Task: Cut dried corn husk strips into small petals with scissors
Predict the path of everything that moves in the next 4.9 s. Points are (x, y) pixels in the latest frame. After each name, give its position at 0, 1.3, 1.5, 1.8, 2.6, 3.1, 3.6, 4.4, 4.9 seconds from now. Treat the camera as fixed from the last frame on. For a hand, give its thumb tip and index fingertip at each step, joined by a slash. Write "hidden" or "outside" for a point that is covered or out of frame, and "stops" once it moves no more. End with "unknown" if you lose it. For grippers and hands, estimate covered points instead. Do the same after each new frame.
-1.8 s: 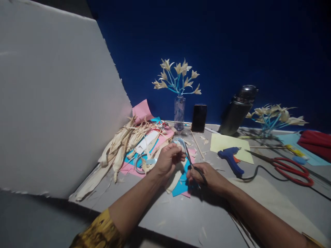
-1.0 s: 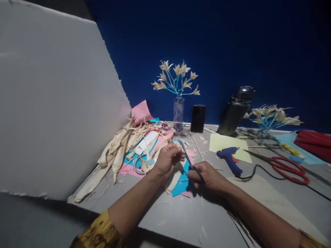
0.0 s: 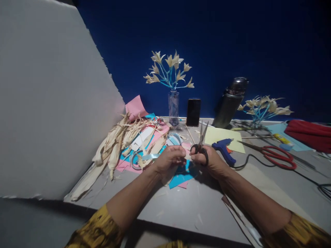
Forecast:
black-handled scissors: (200, 145) (186, 155) (186, 155) (196, 145) (202, 144) stops
small corn husk piece: (188, 156) (180, 147) (179, 148) (184, 151) (190, 156) (190, 156) (190, 160) (190, 157) (190, 154)
left hand: (187, 153)/(184, 155) (184, 147)/(178, 148) (183, 148)/(178, 148) (185, 154)/(181, 151) (191, 155)/(187, 157) (186, 157)/(186, 159) (190, 159)/(187, 160) (192, 159)/(188, 159) (190, 153)/(185, 154)
right hand: (190, 157)/(192, 154) (181, 160)/(188, 174) (181, 161)/(189, 174) (185, 155)/(189, 160) (190, 156)/(193, 152) (194, 157)/(196, 154) (193, 160)/(196, 156) (192, 156)/(196, 154) (192, 154)/(196, 151)

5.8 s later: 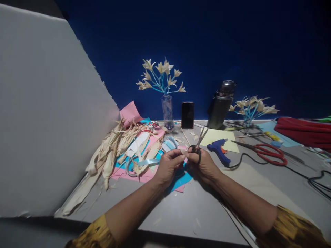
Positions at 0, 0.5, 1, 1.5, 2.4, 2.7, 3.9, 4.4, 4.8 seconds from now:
black-handled scissors: (197, 146) (195, 146) (198, 143) (196, 148) (186, 161) (186, 162) (186, 163) (190, 148) (198, 144)
small corn husk piece: (185, 154) (181, 153) (181, 153) (183, 161) (174, 152) (172, 152) (171, 152) (174, 151) (184, 152)
left hand: (187, 156)/(184, 155) (182, 153)/(178, 154) (183, 155)/(179, 155) (187, 163)/(182, 163) (172, 152)/(169, 152) (172, 152)/(168, 152) (170, 152)/(168, 151) (174, 149)/(170, 150) (183, 153)/(179, 155)
right hand: (184, 155)/(189, 154) (184, 155)/(187, 154) (188, 151)/(189, 153) (186, 161)/(188, 156) (185, 171)/(189, 179) (186, 175)/(193, 181) (186, 176)/(199, 181) (185, 163)/(187, 162) (186, 154)/(189, 151)

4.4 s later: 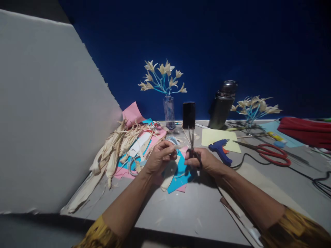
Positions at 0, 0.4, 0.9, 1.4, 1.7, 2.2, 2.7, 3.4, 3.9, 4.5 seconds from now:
black-handled scissors: (192, 148) (200, 144) (199, 144) (199, 144) (211, 135) (211, 135) (225, 129) (217, 131) (200, 142) (197, 149)
small corn husk piece: (175, 151) (186, 151) (187, 154) (189, 158) (185, 150) (180, 138) (193, 136) hidden hidden hidden
left hand: (175, 149)/(172, 150) (184, 152)/(180, 155) (187, 156)/(184, 156) (189, 157)/(185, 159) (185, 153)/(181, 154) (181, 143)/(178, 142) (193, 131)/(191, 131) (186, 125)/(186, 129) unknown
right hand: (186, 163)/(188, 162) (188, 154)/(190, 150) (188, 154)/(191, 150) (189, 153)/(192, 149) (198, 143)/(200, 141) (198, 140)/(202, 141) (211, 130)/(214, 132) (208, 132)/(207, 137) (192, 146)/(194, 152) (188, 152)/(192, 154)

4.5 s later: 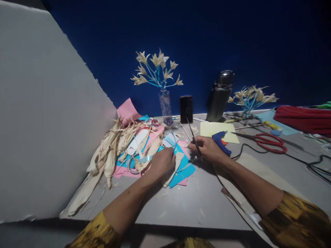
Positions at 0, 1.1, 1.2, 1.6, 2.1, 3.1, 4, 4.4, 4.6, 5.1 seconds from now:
black-handled scissors: (195, 143) (191, 145) (191, 145) (192, 143) (194, 142) (196, 139) (202, 133) (198, 139) (199, 136) (193, 143)
wide corn husk strip: (174, 168) (181, 168) (181, 166) (181, 169) (180, 168) (184, 163) (179, 171) (180, 173) (179, 172) (183, 161)
left hand: (174, 154)/(173, 157) (185, 154)/(182, 159) (182, 152)/(181, 159) (184, 153)/(182, 157) (182, 151)/(181, 156) (184, 151)/(179, 157) (188, 159)/(185, 160) (189, 160)/(184, 161) (187, 159)/(183, 161) (185, 159)/(179, 165)
right hand: (187, 146)/(191, 148) (186, 157)/(187, 153) (187, 156)/(187, 152) (188, 155)/(188, 152) (189, 153)/(189, 149) (187, 150)/(191, 145) (192, 145)/(194, 141) (191, 150)/(193, 145) (191, 147)/(192, 142) (189, 153)/(190, 150)

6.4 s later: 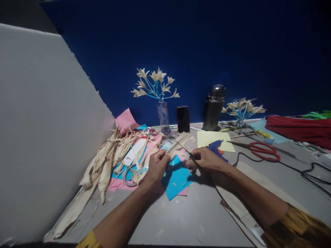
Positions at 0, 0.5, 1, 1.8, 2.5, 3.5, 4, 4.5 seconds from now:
black-handled scissors: (190, 154) hidden hidden (187, 168) (182, 165) (183, 166) (183, 166) (191, 153)
wide corn husk strip: (177, 145) (177, 146) (177, 146) (171, 171) (165, 148) (169, 153) (170, 154) (177, 163)
left hand: (170, 156)/(168, 163) (169, 156)/(168, 164) (170, 156)/(168, 164) (175, 158)/(172, 161) (168, 150)/(164, 152) (174, 154)/(168, 158) (176, 156)/(170, 161) (182, 166)/(177, 168)

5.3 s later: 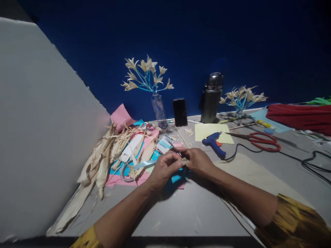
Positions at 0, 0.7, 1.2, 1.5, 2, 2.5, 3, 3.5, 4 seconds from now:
black-handled scissors: (177, 150) (176, 150) (175, 163) (175, 163) (175, 163) (175, 163) (175, 163) (175, 163) hidden
wide corn husk strip: (183, 161) (167, 149) (175, 153) (177, 155) (179, 163) (183, 166) (180, 157) stops
left hand: (182, 160)/(180, 164) (170, 149)/(168, 154) (170, 158)/(174, 156) (174, 155)/(174, 152) (181, 159)/(177, 163) (182, 165)/(180, 167) (177, 156)/(173, 160) stops
right hand: (179, 163)/(183, 163) (182, 159)/(181, 158) (180, 152)/(178, 160) (179, 157)/(181, 163) (183, 163)/(182, 169) (185, 169)/(184, 174) (184, 151)/(182, 151) (184, 152)/(188, 154) (180, 159)/(182, 154)

